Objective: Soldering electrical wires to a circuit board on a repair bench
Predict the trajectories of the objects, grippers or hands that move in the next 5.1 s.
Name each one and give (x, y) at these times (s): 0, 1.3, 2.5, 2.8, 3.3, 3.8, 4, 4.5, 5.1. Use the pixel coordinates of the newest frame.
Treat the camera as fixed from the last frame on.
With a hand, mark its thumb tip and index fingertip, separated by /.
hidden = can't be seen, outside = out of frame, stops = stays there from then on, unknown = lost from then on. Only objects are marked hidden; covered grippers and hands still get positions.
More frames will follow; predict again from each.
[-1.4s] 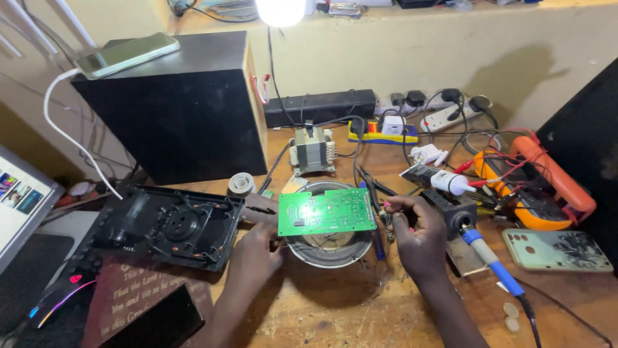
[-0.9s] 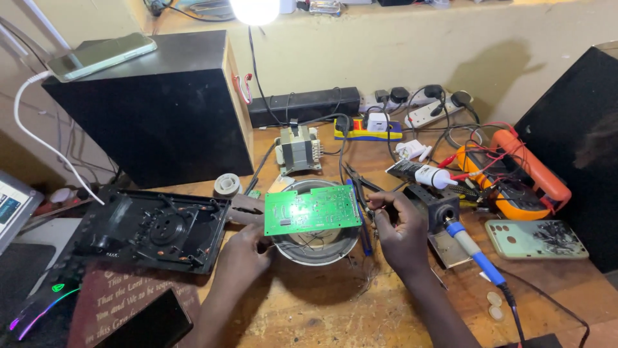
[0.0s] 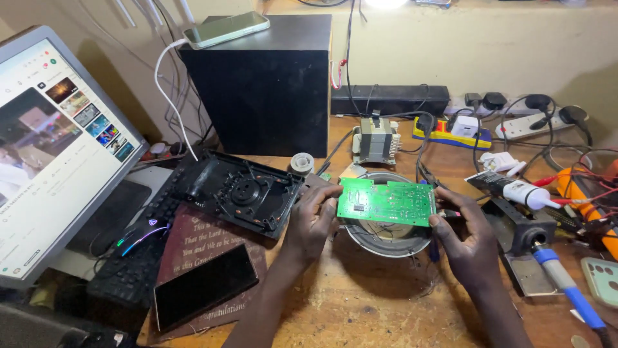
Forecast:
green circuit board: (386, 202) (387, 201) (388, 202) (393, 206) (398, 211) (400, 210) (396, 209) (392, 210) (390, 211)
left hand: (331, 202)/(342, 189) (342, 215)/(344, 185) (343, 217)/(344, 184) (341, 217)/(346, 186) (339, 210)/(337, 205) (341, 206)/(345, 192) (339, 205)/(344, 187) stops
right hand: (434, 217)/(439, 191) (434, 222)/(439, 192) (435, 222)/(441, 192) (444, 222)/(455, 193) (455, 226)/(473, 211) (460, 218)/(474, 198) (456, 214)/(468, 193) (451, 214)/(456, 195) (447, 214)/(446, 199)

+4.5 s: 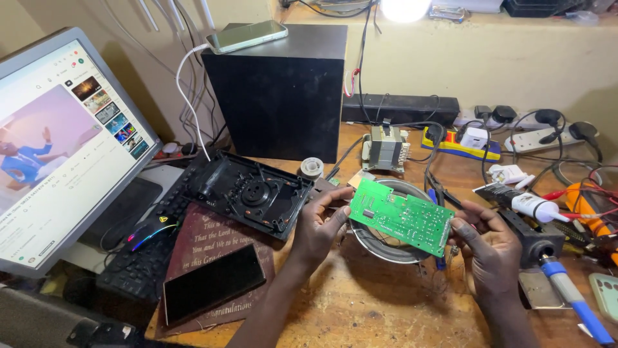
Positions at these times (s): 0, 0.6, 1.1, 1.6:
left hand: (348, 210)/(353, 191) (349, 208)/(351, 191) (349, 208)/(350, 191) (366, 202)/(366, 178)

